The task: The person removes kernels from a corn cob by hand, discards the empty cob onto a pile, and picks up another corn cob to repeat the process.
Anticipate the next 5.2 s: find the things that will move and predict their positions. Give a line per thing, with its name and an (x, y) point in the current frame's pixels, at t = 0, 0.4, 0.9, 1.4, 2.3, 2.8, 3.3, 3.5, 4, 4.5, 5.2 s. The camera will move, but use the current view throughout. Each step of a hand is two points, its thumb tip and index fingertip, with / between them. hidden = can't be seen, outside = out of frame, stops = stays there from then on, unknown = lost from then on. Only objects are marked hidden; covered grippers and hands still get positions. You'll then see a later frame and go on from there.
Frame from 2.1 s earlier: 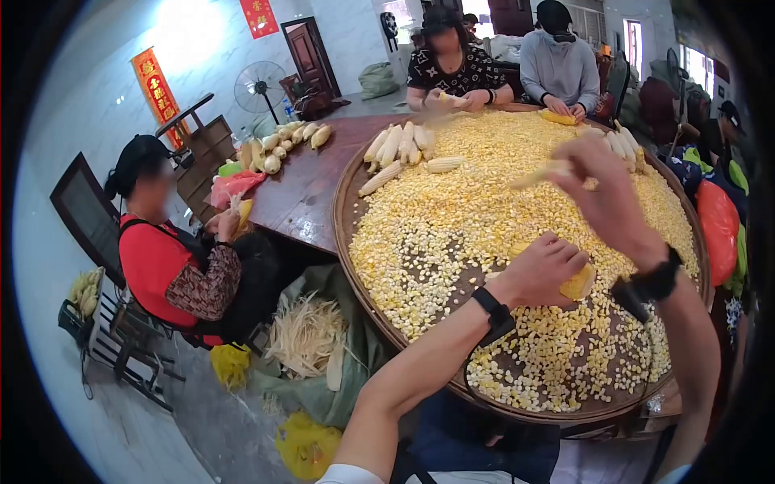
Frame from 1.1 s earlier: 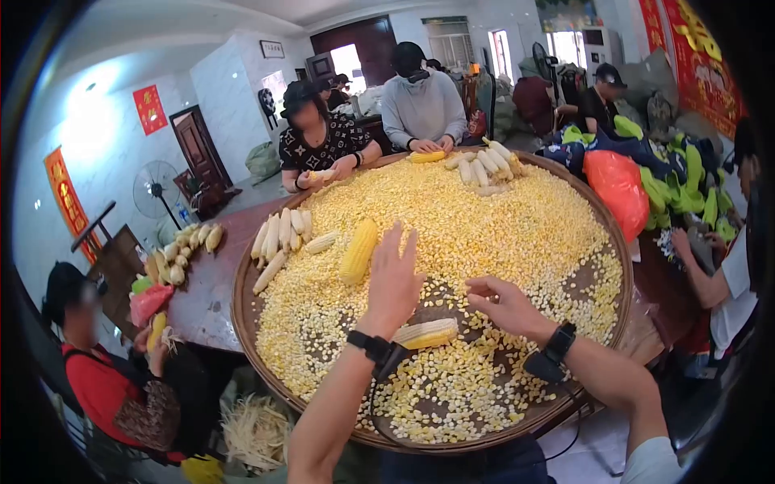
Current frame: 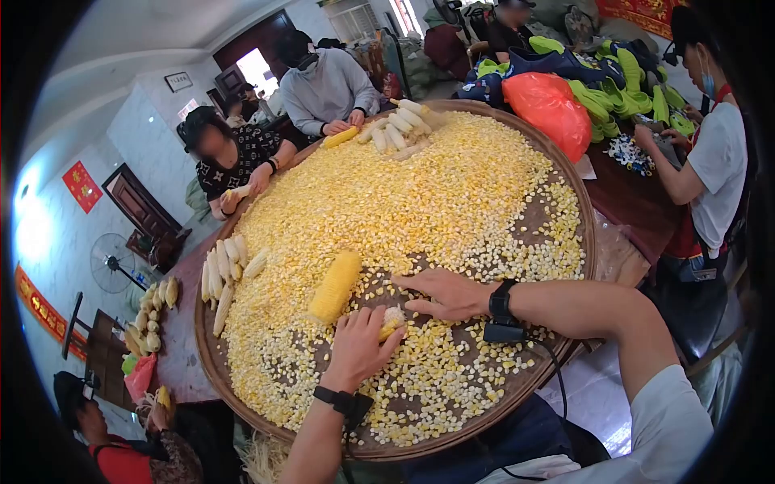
whole yellow corn cob: (335, 287) (353, 282) (286, 269) (269, 288) stops
partly shelled corn cob: (379, 325) (372, 331) (372, 331) (370, 330) (394, 314) (386, 316) (386, 323) (388, 318) stops
left hand: (403, 335)/(383, 311) (361, 303)/(343, 276) (293, 290)/(266, 273) (415, 328)/(397, 300) (417, 328)/(397, 293) (395, 323)/(373, 321) (395, 323)/(376, 316) (405, 326)/(380, 316) (410, 327)/(380, 324) stops
right hand: (409, 307)/(395, 277) (410, 307)/(393, 281) (414, 303)/(398, 285) (415, 305)/(401, 291) (418, 300)/(407, 291) (416, 301)/(402, 291) (413, 324)/(397, 307) (407, 315)/(402, 303) (410, 298)/(407, 296) (419, 317)/(392, 302) (425, 311)/(395, 300)

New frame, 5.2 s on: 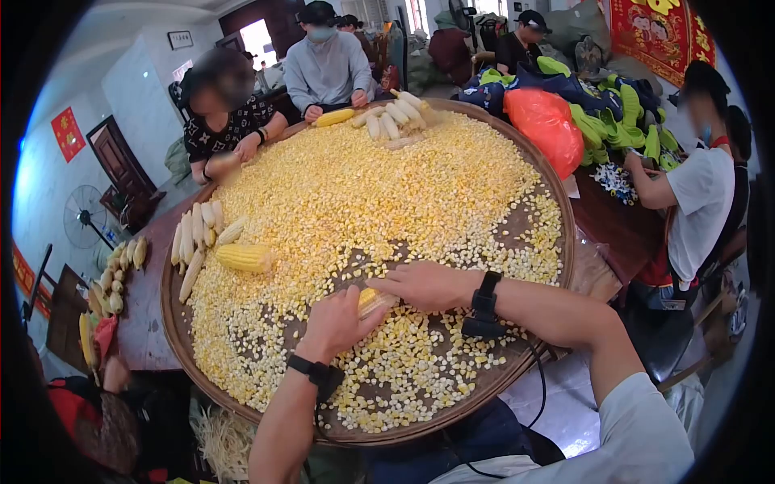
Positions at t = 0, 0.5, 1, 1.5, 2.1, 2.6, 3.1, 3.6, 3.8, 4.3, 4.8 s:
right hand: (403, 298)/(374, 283) (401, 297)/(378, 289) (388, 305)/(376, 296) (392, 305)/(383, 300) (395, 304)/(370, 298) (396, 304)/(372, 294) (395, 302)/(367, 294) (393, 308)/(364, 303) (391, 304)/(362, 294) (391, 307)/(362, 297) (390, 310)/(367, 292)

